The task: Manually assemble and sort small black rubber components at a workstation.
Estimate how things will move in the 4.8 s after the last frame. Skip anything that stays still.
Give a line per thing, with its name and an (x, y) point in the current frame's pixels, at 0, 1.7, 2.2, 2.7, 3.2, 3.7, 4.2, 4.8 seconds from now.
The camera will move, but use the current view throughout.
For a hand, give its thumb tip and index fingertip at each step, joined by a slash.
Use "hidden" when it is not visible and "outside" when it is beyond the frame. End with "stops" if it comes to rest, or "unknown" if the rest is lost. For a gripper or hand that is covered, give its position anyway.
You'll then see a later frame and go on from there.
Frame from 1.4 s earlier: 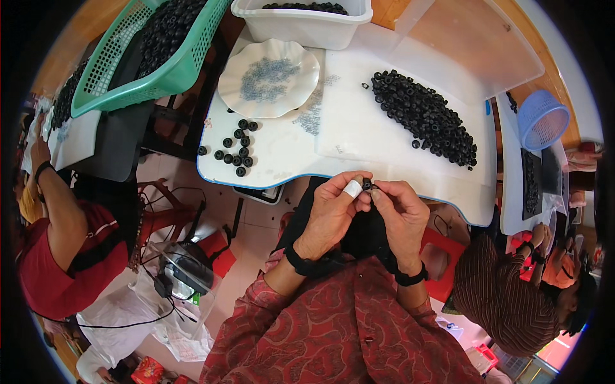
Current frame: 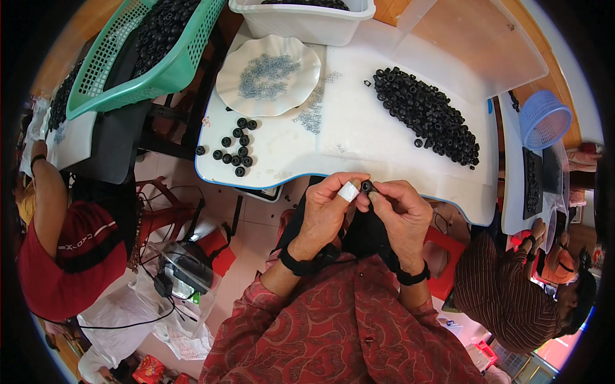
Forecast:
black rubber wheel: (367, 186) (365, 194) (365, 198) (364, 199) (364, 202) (361, 200) (364, 199) (371, 200)
left hand: (355, 184)/(364, 177) (354, 191)/(361, 184) (356, 195)/(364, 188) (355, 192)/(365, 187) (357, 198)/(364, 192) (354, 198)/(363, 194) (355, 195)/(355, 175) (371, 222)/(378, 187)
right hand: (377, 195)/(378, 185) (374, 202)/(377, 199) (371, 207)/(376, 204) (371, 207)/(376, 203) (369, 208)/(376, 204) (364, 206)/(371, 198) (363, 210)/(361, 190) (367, 212)/(374, 193)

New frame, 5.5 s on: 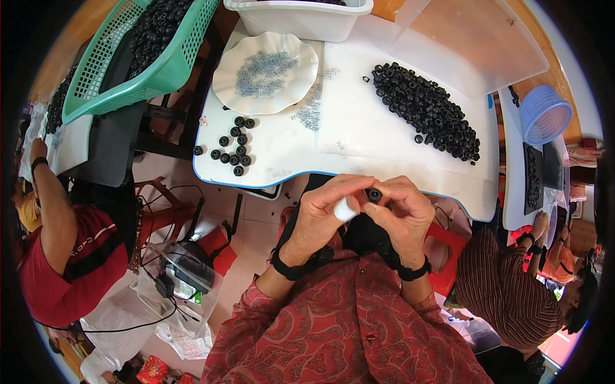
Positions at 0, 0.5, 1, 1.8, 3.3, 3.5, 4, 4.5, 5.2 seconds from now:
left hand: (365, 205)/(370, 179) (353, 191)/(360, 183) (356, 189)/(358, 173) (366, 220)/(371, 179) outside (333, 74)/(342, 72) (325, 151)/(338, 140) (355, 167)/(363, 162) (408, 169)/(409, 173)
right hand: (366, 206)/(376, 190) (357, 205)/(365, 187) (359, 201)/(365, 179) (363, 207)/(369, 190) (390, 170)/(391, 161) (389, 171)/(391, 161) (389, 170)/(393, 161) (390, 177)/(391, 165) (412, 178)/(417, 174)

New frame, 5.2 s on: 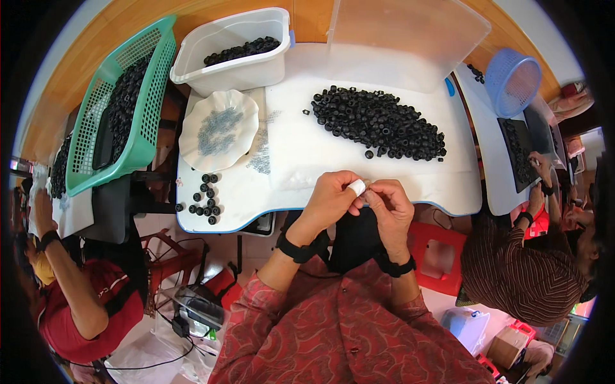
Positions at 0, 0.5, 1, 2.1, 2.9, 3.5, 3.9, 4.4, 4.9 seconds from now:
round black rubber ring: (369, 155) (363, 162) (356, 171) (333, 195) (327, 223) (319, 209) (307, 198) (304, 196) (294, 189)
small black rubber insert: (306, 112) (306, 112) (306, 112) (306, 112) (306, 112) (306, 112) (306, 112) (308, 111) (307, 159)
left hand: (364, 186)/(368, 189) (364, 163)/(372, 152) (356, 180)/(359, 164) (329, 201)/(333, 185) (324, 223)/(332, 215) (312, 212)/(322, 198) (305, 201)/(310, 186) (301, 200)/(307, 186) (289, 191)/(295, 178)
right hand: (370, 194)/(374, 189) (373, 188)/(377, 186) (372, 189)/(376, 186) (347, 198)/(346, 190) (334, 224)/(339, 218) (333, 207)/(331, 200) (324, 189)/(323, 182) (319, 115)/(316, 109) (314, 162)/(309, 154)

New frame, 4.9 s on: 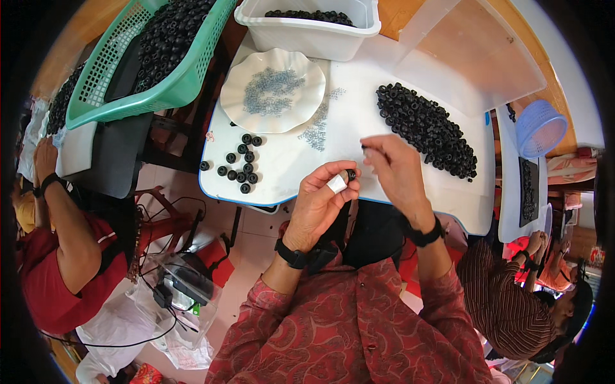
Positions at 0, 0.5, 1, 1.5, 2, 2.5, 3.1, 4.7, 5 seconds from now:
round black rubber ring: (351, 175) (365, 186) (373, 191) (366, 188) (366, 189) (370, 192) (367, 197) (365, 207) (367, 207)
small black rubber insert: (364, 147) (371, 185) (380, 187) (379, 191) (374, 191) (374, 192) hidden hidden hidden
left hand: (342, 176)/(352, 164) (357, 188)/(366, 176) (365, 192)/(374, 181) (358, 188)/(368, 176) (359, 188)/(368, 177) (365, 194)/(370, 180) (359, 197)/(365, 186) (357, 204)/(358, 191) (366, 226)/(369, 183)
right hand: (372, 152)/(368, 143) (378, 190)/(376, 181) (384, 192)/(384, 181) (382, 197)/(383, 188) (379, 196)/(381, 187) (380, 198)/(382, 189) (374, 204)/(374, 195) (365, 218)/(366, 198) (364, 218)/(368, 198)

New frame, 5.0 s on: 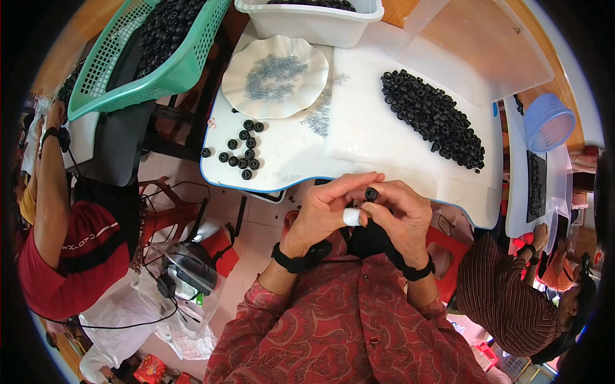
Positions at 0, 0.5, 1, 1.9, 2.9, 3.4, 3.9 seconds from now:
left hand: (370, 214)/(373, 170) (373, 222)/(378, 183) (374, 200)/(376, 166) (335, 10)/(334, 4) (383, 108)/(386, 99) (376, 113)/(379, 108) (367, 164)/(380, 158)
right hand: (368, 205)/(372, 184) (371, 209)/(375, 194) (375, 197)/(380, 178) (384, 173)/(387, 162) stops

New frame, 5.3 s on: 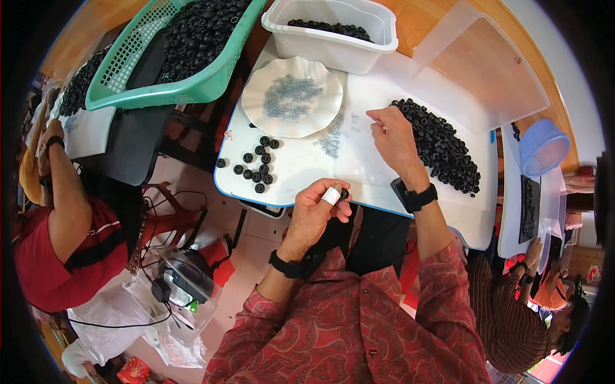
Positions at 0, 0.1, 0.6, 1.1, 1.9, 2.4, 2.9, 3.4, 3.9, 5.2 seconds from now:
round black rubber ring: (344, 194) (343, 193) (345, 192) (343, 189) (349, 193) (353, 197) (358, 201) (360, 199) stops
left hand: (336, 188)/(347, 185) (335, 189)/(346, 185) (336, 188)/(346, 182) (338, 191)/(345, 178) (340, 192)/(350, 182) (348, 198)/(356, 187) (352, 202)/(360, 193) (353, 198)/(364, 190) stops
right hand: (377, 125)/(371, 117) (373, 128)/(368, 120) (361, 132)/(361, 130) (372, 169)/(370, 167) (365, 200)/(365, 199) (365, 202)/(366, 201) (367, 204)/(373, 204) (369, 202)/(373, 204) (400, 174)/(402, 169) (411, 166)/(411, 154)

